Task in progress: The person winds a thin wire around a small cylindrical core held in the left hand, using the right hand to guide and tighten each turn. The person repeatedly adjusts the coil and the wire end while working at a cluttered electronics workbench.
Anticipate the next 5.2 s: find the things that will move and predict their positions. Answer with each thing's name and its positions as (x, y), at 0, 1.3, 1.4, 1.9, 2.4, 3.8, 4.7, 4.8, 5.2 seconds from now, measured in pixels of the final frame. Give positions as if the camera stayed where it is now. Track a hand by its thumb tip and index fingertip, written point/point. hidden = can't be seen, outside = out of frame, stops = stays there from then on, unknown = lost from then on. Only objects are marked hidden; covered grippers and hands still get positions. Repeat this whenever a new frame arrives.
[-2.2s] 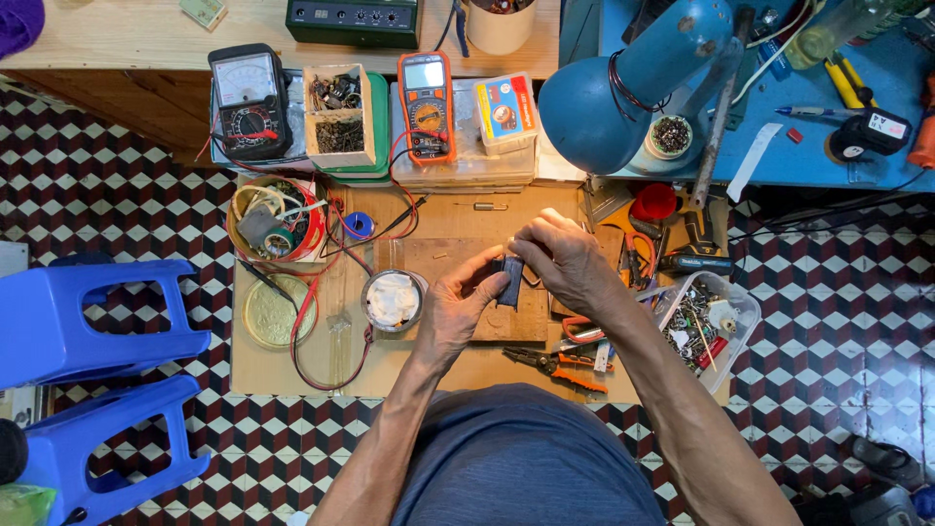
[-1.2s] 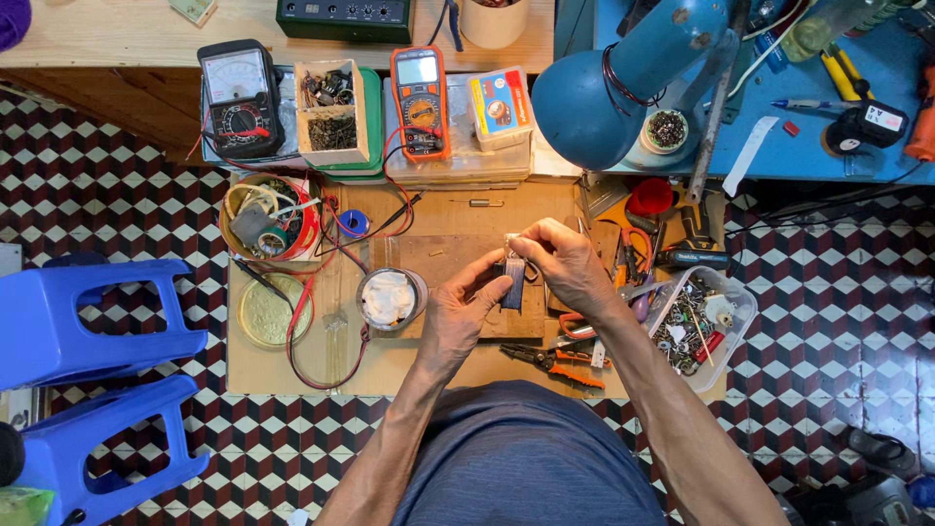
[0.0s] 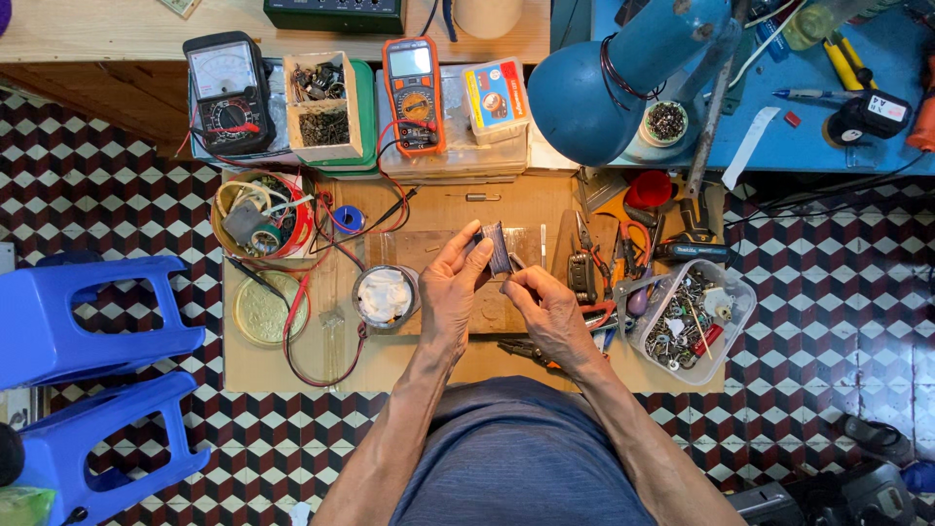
dark wire-wound bobbin core: (495, 248) (495, 241) (494, 241) (497, 244) (490, 266) (522, 287) (504, 248) (505, 249) (503, 262)
left hand: (485, 247)/(478, 222) (484, 241)/(476, 216) (484, 240)/(475, 215) (493, 246)/(480, 217) (487, 273)/(480, 242) (516, 289)/(511, 252) (496, 246)/(489, 218) (496, 247)/(489, 218) (501, 267)/(492, 232)
right hand: (510, 288)/(513, 293) (512, 282)/(510, 288) (512, 282)/(512, 287) (512, 281)/(505, 291) (503, 278)/(499, 284) (529, 228)/(529, 238) (520, 298)/(521, 304) (521, 297)/(520, 302) (533, 271)/(533, 282)

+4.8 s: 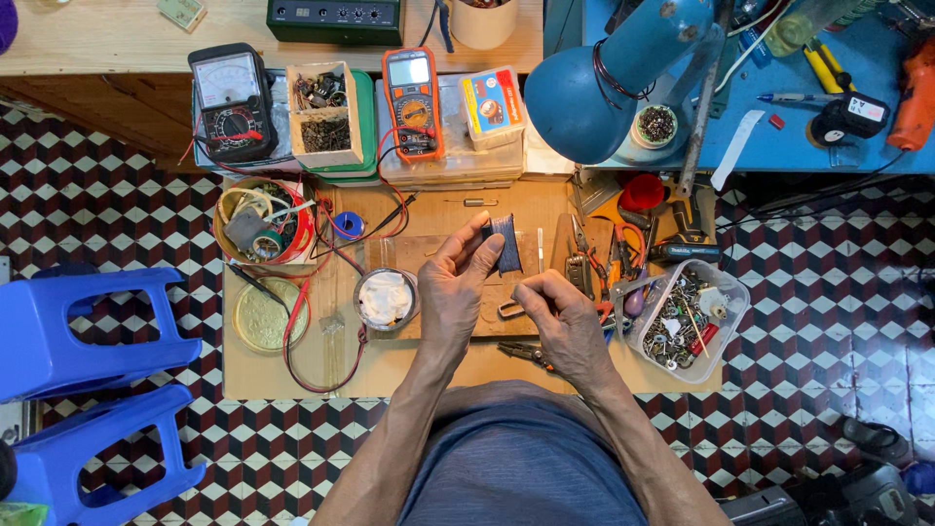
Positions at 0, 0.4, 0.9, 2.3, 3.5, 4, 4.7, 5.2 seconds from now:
dark wire-wound bobbin core: (504, 245) (503, 259) (509, 271) (497, 247) (505, 270) (501, 259) (492, 246) (495, 254)
left hand: (495, 243)/(488, 217) (501, 263)/(491, 230) (501, 274)/(496, 240) (489, 243)/(482, 218) (498, 273)/(492, 239) (492, 261)/(485, 230) (483, 241)/(477, 217) (492, 255)/(480, 227)
right hand: (521, 293)/(520, 298) (533, 265)/(532, 278) (519, 218)/(524, 224) (512, 292)/(508, 295) (508, 222)/(515, 227) (508, 255)/(498, 268) (501, 297)/(501, 302) (516, 266)/(517, 279)

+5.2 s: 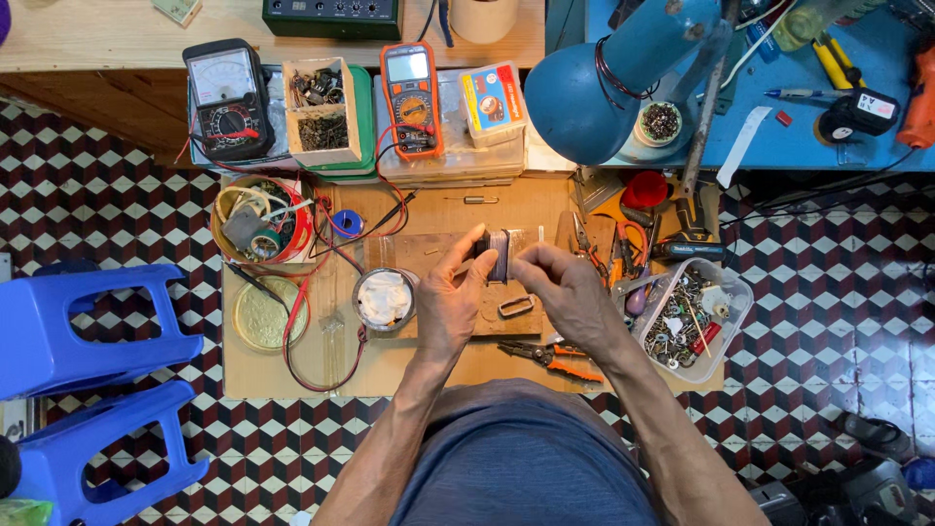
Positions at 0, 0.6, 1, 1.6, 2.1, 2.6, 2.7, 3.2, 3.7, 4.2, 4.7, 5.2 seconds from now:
dark wire-wound bobbin core: (495, 256) (507, 277) (508, 279) (500, 251) (500, 248) (498, 256) (501, 265) (502, 271) (507, 271) (490, 248) stops
left hand: (492, 257)/(480, 228) (500, 281)/(493, 246) (502, 278)/(496, 245) (493, 248)/(485, 221) (493, 246)/(483, 218) (496, 255)/(483, 225) (498, 266)/(488, 234) (497, 273)/(488, 240) (496, 269)/(492, 239) (482, 246)/(472, 220) stops
right hand: (517, 269)/(518, 282) (512, 223)/(518, 228) (513, 234)/(508, 244) (512, 297)/(512, 303) (513, 293)/(512, 298) (522, 273)/(520, 284) (523, 251)/(521, 265) (506, 226)/(513, 228) (506, 239)/(499, 250) (503, 298)/(503, 302) stops

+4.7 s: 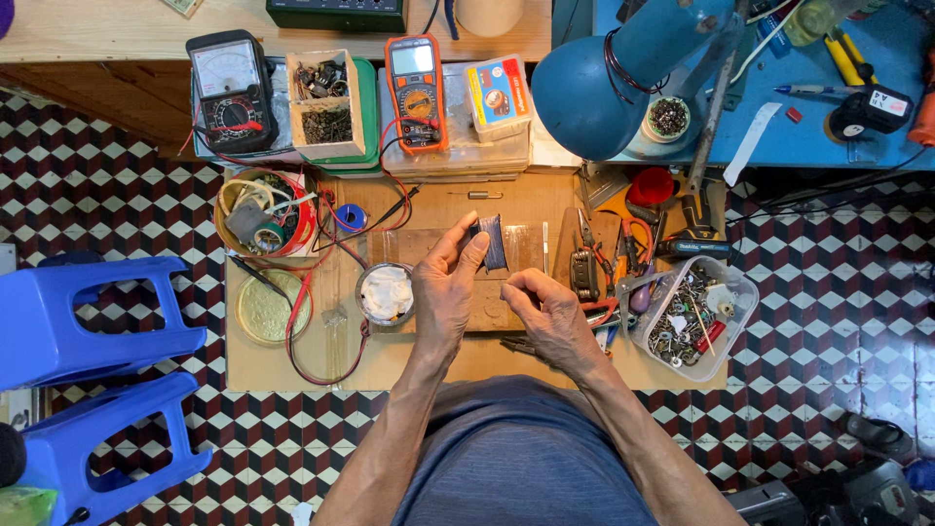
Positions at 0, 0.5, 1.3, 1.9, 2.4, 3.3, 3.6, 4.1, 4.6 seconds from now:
dark wire-wound bobbin core: (491, 243) (489, 242) (468, 263) (513, 286) (522, 282) (503, 239) stops
left hand: (483, 240)/(474, 214) (480, 241)/(471, 215) (466, 269)/(455, 236) (505, 292)/(500, 253) (514, 287)/(509, 247) (495, 233)/(490, 208) stops
right hand: (506, 293)/(508, 298) (503, 293)/(507, 296) (487, 254)/(488, 272) (531, 208)/(531, 226) (541, 201)/(540, 220) (516, 289)/(514, 297) stops

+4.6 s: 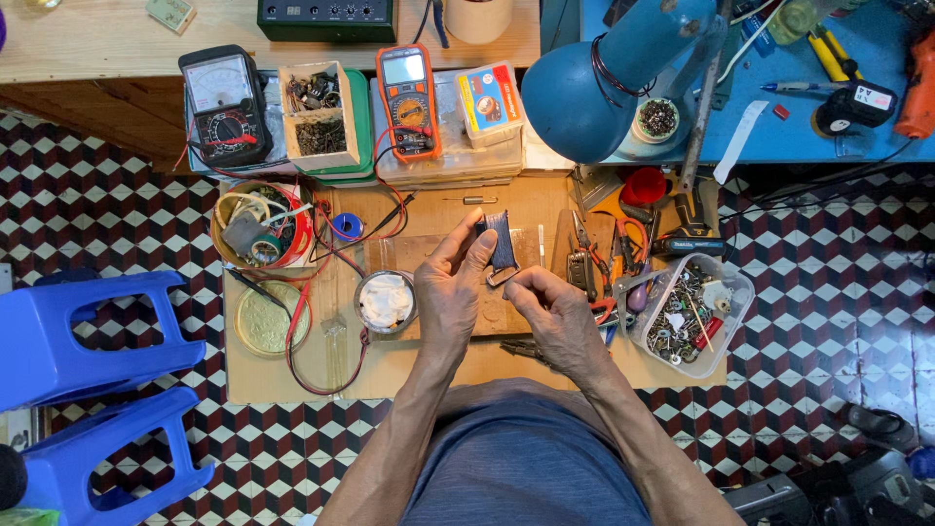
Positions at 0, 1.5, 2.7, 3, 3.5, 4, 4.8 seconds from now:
dark wire-wound bobbin core: (497, 241) (496, 283) (478, 249) (480, 248) (485, 279) stops
left hand: (489, 241)/(480, 212) (489, 285)/(483, 253) (467, 246)/(460, 222) (473, 246)/(462, 219) (479, 282)/(469, 251) (482, 281)/(473, 250) (484, 276)/(474, 245)
right hand: (511, 291)/(509, 296) (503, 236)/(504, 253) (497, 295)/(492, 302) (495, 289)/(494, 297) (486, 232)/(491, 242) (492, 233)/(497, 245) (494, 223)/(501, 236)

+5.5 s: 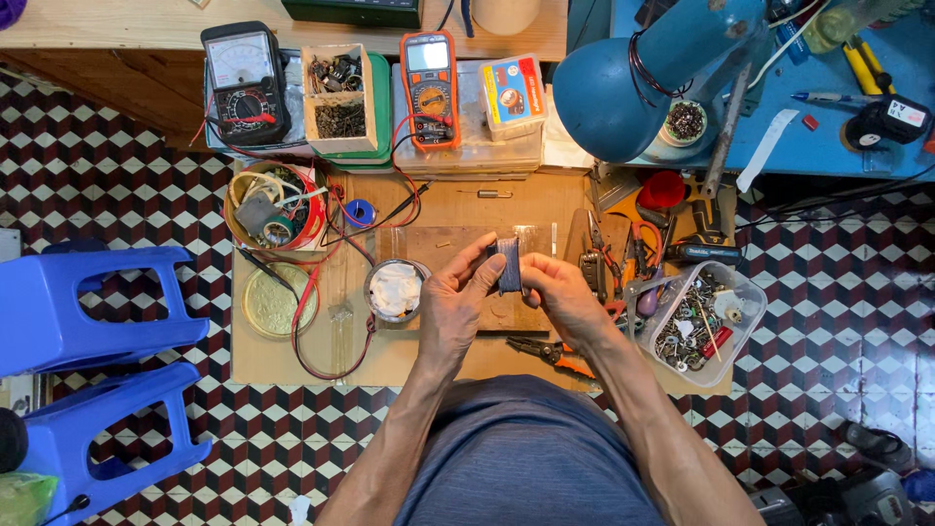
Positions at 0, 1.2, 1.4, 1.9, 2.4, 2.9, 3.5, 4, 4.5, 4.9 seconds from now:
dark wire-wound bobbin core: (507, 264) (504, 250) (502, 248) (509, 276) (510, 292) (516, 291) (504, 258) (502, 254) (507, 285) (506, 286)
left hand: (497, 263)/(493, 235) (497, 251)/(487, 223) (494, 249)/(484, 221) (508, 276)/(501, 242) (501, 293)/(498, 260) (508, 292)/(505, 258) (491, 255)/(486, 231) (491, 252)/(484, 226) (503, 286)/(496, 255) (499, 287)/(495, 255)
right hand: (519, 270)/(517, 281) (516, 294)/(514, 307) (515, 289)/(511, 304) (528, 264)/(525, 279) (521, 222)/(522, 231) (524, 225)/(523, 236) (517, 291)/(513, 304) (516, 297)/(511, 306) (525, 254)/(523, 259) (514, 228)/(518, 235)

